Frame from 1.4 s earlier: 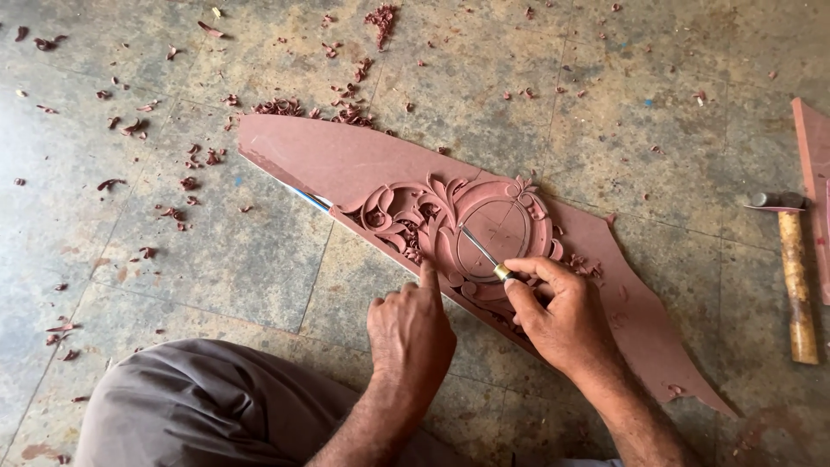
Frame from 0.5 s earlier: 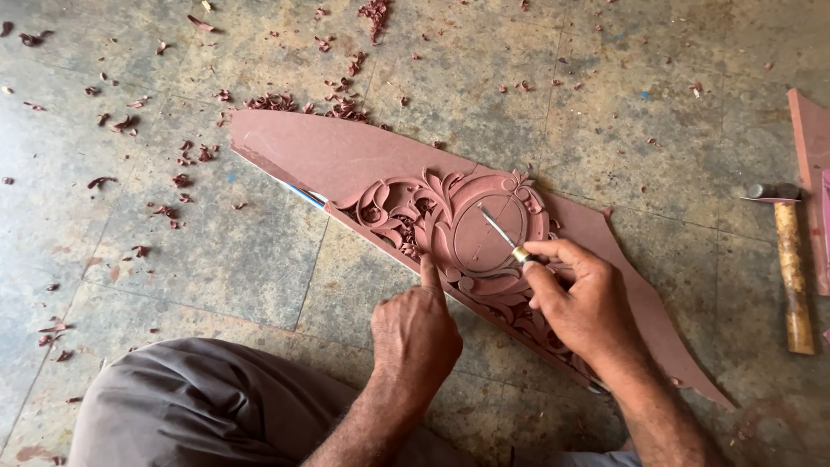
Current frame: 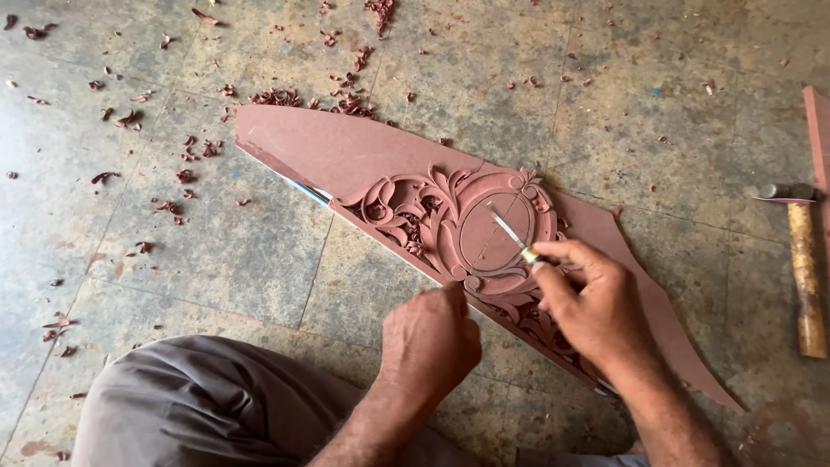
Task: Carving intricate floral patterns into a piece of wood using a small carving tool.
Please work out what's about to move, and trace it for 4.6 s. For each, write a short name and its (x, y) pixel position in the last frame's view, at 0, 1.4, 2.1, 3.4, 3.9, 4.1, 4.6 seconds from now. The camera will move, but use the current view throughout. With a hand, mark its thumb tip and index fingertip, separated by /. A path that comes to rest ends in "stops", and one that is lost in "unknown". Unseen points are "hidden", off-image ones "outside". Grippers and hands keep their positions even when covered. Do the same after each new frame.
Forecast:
small carving chisel with dark handle: (532, 257) (465, 305) (496, 269) (486, 281) (547, 251) stops
left hand: (445, 318)/(451, 303) (446, 280)/(437, 283) (428, 300)/(417, 247) (448, 284)/(440, 276) (420, 298)/(424, 247) (423, 300)/(422, 243) (429, 303)/(419, 244)
right hand: (538, 271)/(533, 254) (468, 328)/(468, 297) (502, 283)/(496, 261) (496, 293)/(485, 274) (554, 266)/(552, 246) stops

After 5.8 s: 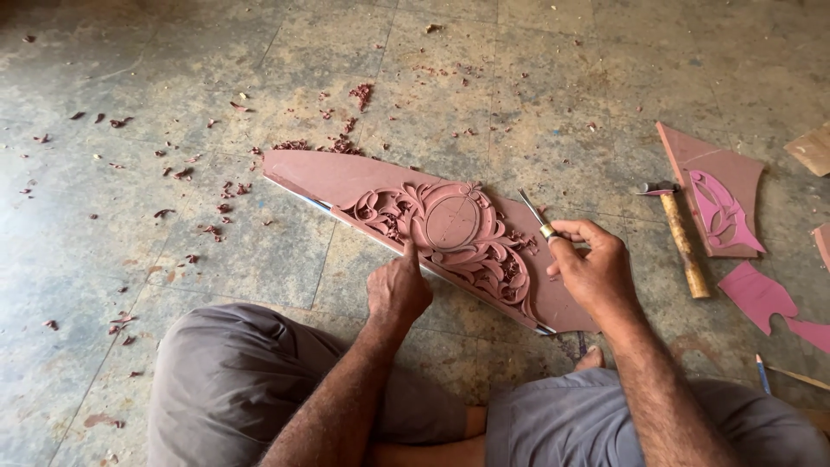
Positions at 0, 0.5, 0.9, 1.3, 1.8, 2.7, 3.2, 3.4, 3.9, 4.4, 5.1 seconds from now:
carved reddish wooden panel: (444, 227) (444, 227) (444, 227) (446, 231) (457, 230) (472, 250) (459, 240) (454, 238) (440, 246) (424, 243) (415, 239)
small carving chisel with dark handle: (549, 232) (537, 234) (526, 232) (527, 232) (540, 226) (498, 278) (492, 261) (494, 254) (489, 248) stops
left hand: (410, 282)/(406, 240) (329, 214)/(336, 203) (365, 251)/(344, 189) (375, 251)/(346, 219) (405, 280)/(364, 253) (391, 290)/(353, 256) (393, 299)/(354, 280) (401, 306)/(362, 286) (414, 314)/(397, 303) (439, 297)/(447, 277) (441, 300)/(446, 273)
right hand: (554, 242)/(552, 228) (543, 243)/(540, 231) (533, 240)/(531, 230) (534, 238)/(532, 228) (537, 243)/(540, 229) (492, 290)/(495, 295) (488, 269)/(488, 274) (491, 264)/(489, 265) (481, 254)/(475, 260) stops

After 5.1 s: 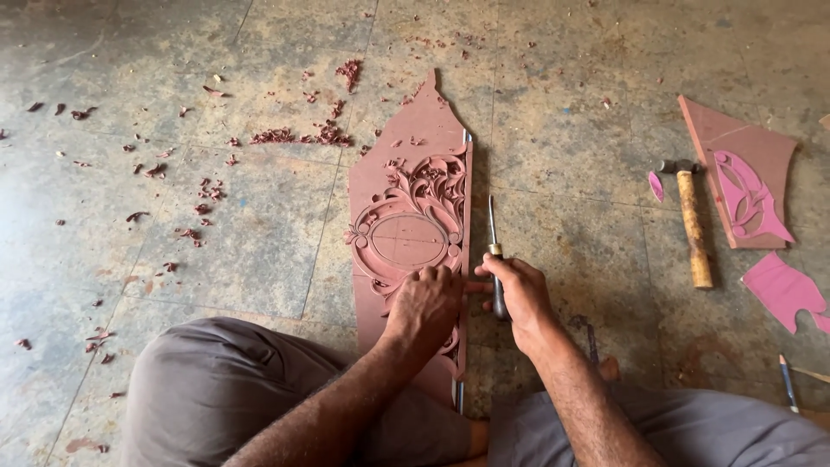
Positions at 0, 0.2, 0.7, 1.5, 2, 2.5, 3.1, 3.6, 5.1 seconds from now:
small carving chisel with dark handle: (495, 252) (496, 253) (514, 260) (505, 303) (492, 312) (485, 328) (490, 340) (494, 340) (475, 323)
left hand: (443, 311)/(447, 281) (441, 314)/(446, 280) (443, 320)/(444, 299) (419, 311)/(396, 285) (449, 340)/(434, 282) (449, 351)/(439, 342) (475, 323)/(482, 339) (475, 323)/(483, 341) (462, 333)/(463, 352)
right hand: (489, 259)/(483, 267) (489, 261)/(483, 267) (505, 270)/(502, 274) (501, 314)/(504, 317) (488, 317)/(493, 321) (488, 337)/(491, 332) (486, 348)/(482, 326) (491, 347)/(484, 327) (469, 304)/(473, 285)

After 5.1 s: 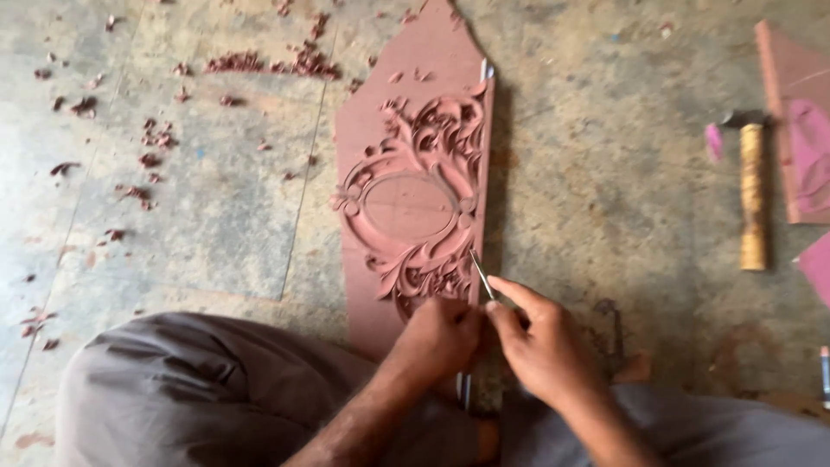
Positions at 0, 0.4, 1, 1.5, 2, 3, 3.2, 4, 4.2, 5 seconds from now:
small carving chisel with dark handle: (497, 305) (521, 334) (524, 329) (523, 330) (501, 335) (523, 334) (520, 335) (478, 346) (496, 295) (520, 329)
left hand: (477, 308)/(476, 328) (493, 300)/(500, 322) (496, 297)/(501, 318) (495, 298)/(500, 319) (473, 299)/(472, 313) (488, 297)/(479, 326) (485, 298)/(478, 324) (462, 294)/(461, 304) (460, 290)/(459, 308) (483, 292)/(487, 309)
right hand: (491, 283)/(496, 256) (511, 339)/(504, 309) (513, 330)/(504, 304) (512, 325)/(498, 304) (502, 344)/(487, 314) (505, 321)/(495, 305) (502, 324)/(494, 304) (471, 328)/(465, 303) (488, 289)/(497, 257) (503, 318)/(491, 296)

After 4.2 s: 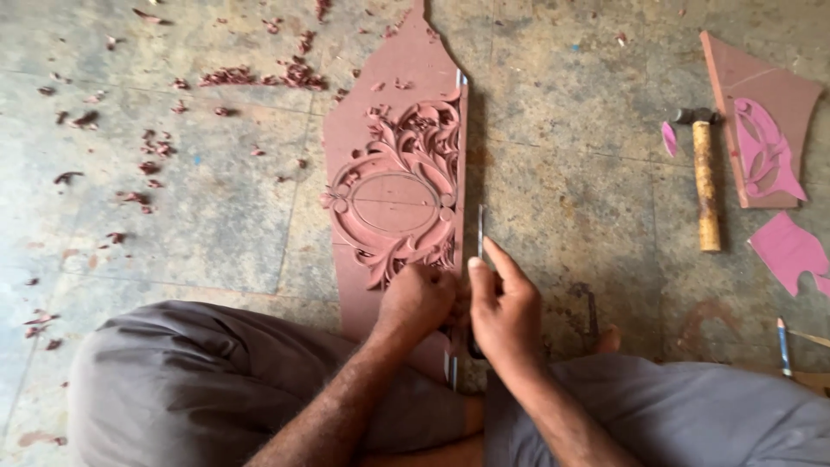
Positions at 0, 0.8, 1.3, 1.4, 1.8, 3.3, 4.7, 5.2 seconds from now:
small carving chisel with dark handle: (480, 275) (503, 306) (491, 319) (479, 319) (463, 318) (469, 306) (471, 311) (493, 307)
left hand: (448, 274)/(448, 292) (469, 274)/(473, 292) (461, 280)/(465, 291) (452, 278)/(457, 287) (446, 272)/(447, 280) (452, 266)/(447, 281) (452, 268)/(450, 283) (463, 265)/(462, 278)
right hand: (473, 268)/(480, 241) (487, 295)/(476, 278) (482, 311)/(471, 287) (477, 315)/(462, 289) (457, 301)/(450, 277) (457, 298)/(453, 273) (458, 300)/(452, 285) (487, 293)/(473, 276)

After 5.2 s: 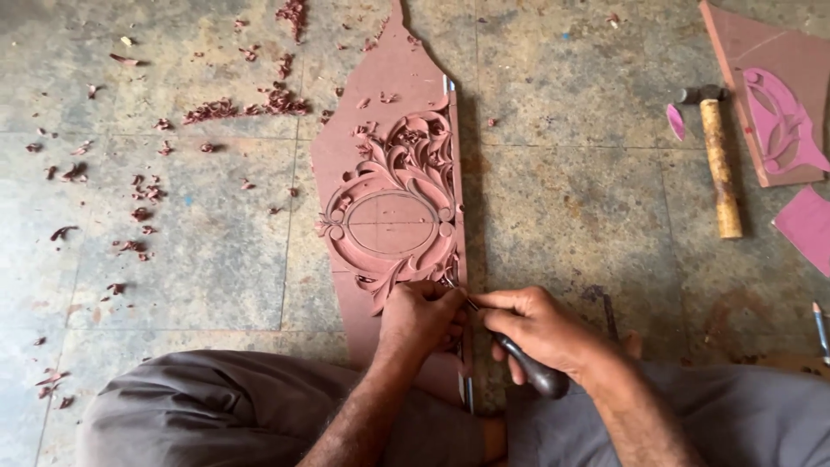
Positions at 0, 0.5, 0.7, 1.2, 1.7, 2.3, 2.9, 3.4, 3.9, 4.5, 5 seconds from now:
small carving chisel with dark handle: (495, 331) (481, 339) (476, 340) (482, 345) (476, 340) (460, 336) (502, 315) (484, 324) (471, 331) (494, 296) (504, 286)
left hand: (460, 289)/(461, 302) (456, 291)/(456, 304) (454, 294)/(453, 306) (457, 293)/(455, 304) (456, 292)/(454, 306) (449, 286)/(448, 303) (441, 287)/(436, 248) (460, 290)/(461, 299) (450, 288)/(450, 299) (366, 212)/(382, 222) (266, 296)/(288, 297)
right hand: (487, 318)/(472, 298) (475, 330)/(460, 309) (465, 327)/(451, 309) (476, 327)/(467, 311) (467, 326)/(450, 309) (454, 318)/(445, 301) (493, 310)/(491, 284) (488, 323)/(463, 292) (462, 318)/(451, 287) (488, 285)/(491, 263) (498, 282)/(500, 264)

